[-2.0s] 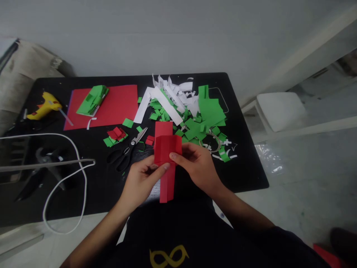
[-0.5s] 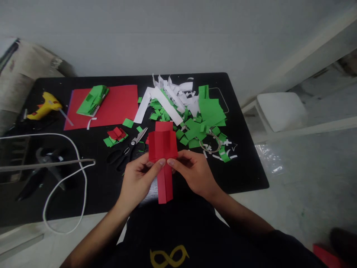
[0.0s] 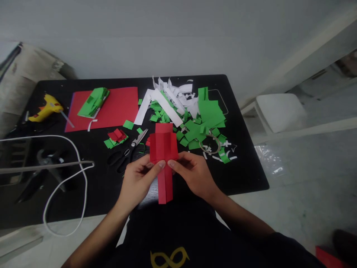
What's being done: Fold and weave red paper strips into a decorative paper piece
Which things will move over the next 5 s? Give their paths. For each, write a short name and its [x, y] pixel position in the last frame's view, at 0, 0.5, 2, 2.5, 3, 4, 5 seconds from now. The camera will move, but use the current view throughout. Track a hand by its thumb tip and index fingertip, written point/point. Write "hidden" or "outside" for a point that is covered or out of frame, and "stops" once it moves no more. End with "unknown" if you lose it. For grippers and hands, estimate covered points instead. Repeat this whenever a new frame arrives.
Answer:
folded red paper strip: [165, 164] [163, 165] [165, 160] [168, 182] [172, 161] [170, 170] [169, 175]
left hand: [164, 162]/[167, 159] [170, 165]/[169, 165] [164, 161]/[161, 169] [154, 165]/[165, 163] [163, 164]/[157, 156] [160, 166]/[156, 168] [153, 165]/[160, 165]
right hand: [167, 163]/[168, 163] [166, 164]/[169, 168] [166, 162]/[170, 164] [181, 161]/[171, 164] [167, 170]/[179, 147] [200, 157]/[178, 160] [172, 169]/[171, 168]

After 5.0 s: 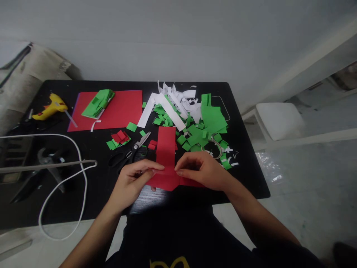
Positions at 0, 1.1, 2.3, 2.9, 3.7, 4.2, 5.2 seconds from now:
folded red paper strip: [172, 179] [168, 178] [167, 179] [168, 180] [167, 184] [175, 160] [170, 176]
left hand: [156, 168]/[163, 168] [164, 171]/[164, 172] [160, 170]/[160, 172] [165, 170]/[166, 173] [162, 177]/[162, 182] [154, 160]/[155, 159] [166, 177]/[167, 175]
right hand: [175, 173]/[174, 172] [170, 177]/[168, 176] [171, 177]/[171, 179] [171, 177]/[171, 179] [173, 181]/[173, 185] [177, 158]/[177, 159] [171, 175]/[173, 171]

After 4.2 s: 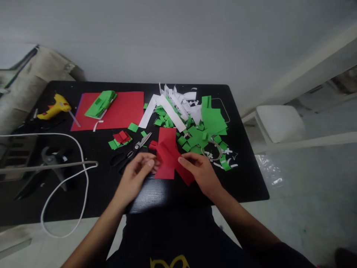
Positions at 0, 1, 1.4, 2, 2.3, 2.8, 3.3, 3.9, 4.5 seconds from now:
folded red paper strip: [175, 160] [170, 176] [169, 177] [168, 181] [167, 182] [167, 187] [168, 181] [168, 179] [168, 181]
left hand: [154, 160]/[156, 159] [166, 177]/[167, 175] [165, 174]/[167, 174] [166, 176]/[166, 178] [162, 180]/[165, 181] [165, 183]/[165, 189] [163, 179]/[163, 185] [164, 176]/[166, 176] [162, 178]/[165, 180]
right hand: [177, 159]/[177, 160] [171, 175]/[173, 171] [172, 174]/[172, 172] [169, 181]/[168, 174] [169, 177]/[168, 174] [167, 184]/[166, 185] [171, 179]/[171, 171] [172, 174]/[168, 172] [176, 172]/[170, 174]

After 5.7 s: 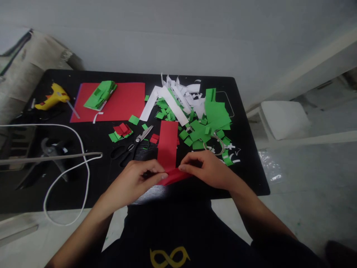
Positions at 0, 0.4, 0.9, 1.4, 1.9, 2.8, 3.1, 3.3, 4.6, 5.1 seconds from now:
folded red paper strip: [172, 176] [172, 176] [170, 178] [169, 163] [167, 166] [171, 166] [171, 165] [171, 165] [170, 167] [169, 168]
left hand: [165, 174]/[165, 179] [168, 173]/[167, 179] [168, 176]/[167, 177] [167, 162]/[165, 169] [166, 157]/[160, 167] [172, 164]/[170, 162] [170, 163]/[167, 163] [170, 163]/[168, 163] [159, 166]/[171, 170] [165, 162]/[166, 159]
right hand: [177, 167]/[178, 170] [176, 168]/[177, 172] [173, 164]/[174, 170] [168, 162]/[173, 163] [165, 169]/[170, 163] [168, 166]/[173, 163] [171, 167]/[174, 160] [171, 166]/[175, 160] [174, 168]/[178, 163] [173, 167]/[177, 157]

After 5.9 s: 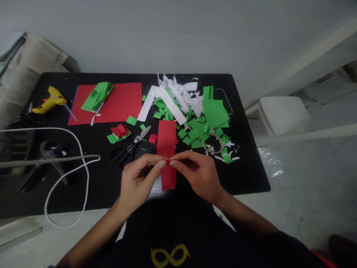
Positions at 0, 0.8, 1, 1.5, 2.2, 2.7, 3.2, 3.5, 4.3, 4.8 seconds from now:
left hand: [163, 162]/[167, 161] [164, 163]/[165, 162] [165, 165]/[165, 161] [163, 162]/[166, 162] [159, 165]/[163, 153] [163, 168]/[165, 157] [163, 163]/[160, 155] [162, 162]/[159, 157] [161, 161]/[164, 166] [164, 163]/[164, 168]
right hand: [170, 163]/[169, 162] [169, 162]/[171, 163] [170, 161]/[171, 162] [168, 162]/[169, 162] [169, 160]/[168, 158] [176, 154]/[167, 155] [167, 165]/[167, 160] stops

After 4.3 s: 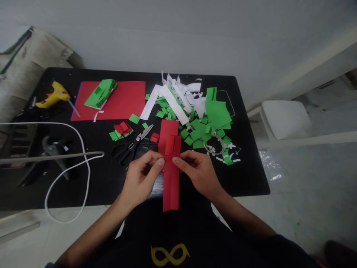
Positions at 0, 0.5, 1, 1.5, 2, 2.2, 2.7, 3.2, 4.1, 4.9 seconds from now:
folded red paper strip: [171, 168] [170, 166] [169, 166] [169, 167] [170, 154] [177, 134] [168, 82] [173, 75] [171, 106] [172, 110]
left hand: [163, 160]/[165, 165] [166, 162]/[166, 167] [165, 161]/[165, 165] [162, 158]/[164, 164] [160, 145]/[164, 143] [158, 119]/[164, 116] [167, 104]/[156, 91] [162, 95]/[161, 94] [165, 103]/[168, 98] [164, 105]/[166, 101]
right hand: [170, 160]/[173, 162] [169, 162]/[172, 165] [170, 163]/[172, 164] [169, 162]/[172, 163] [167, 139]/[170, 138] [178, 104]/[177, 93] [179, 102]/[186, 95] [179, 94]/[186, 90] [176, 100]/[176, 94] [176, 101]/[177, 97]

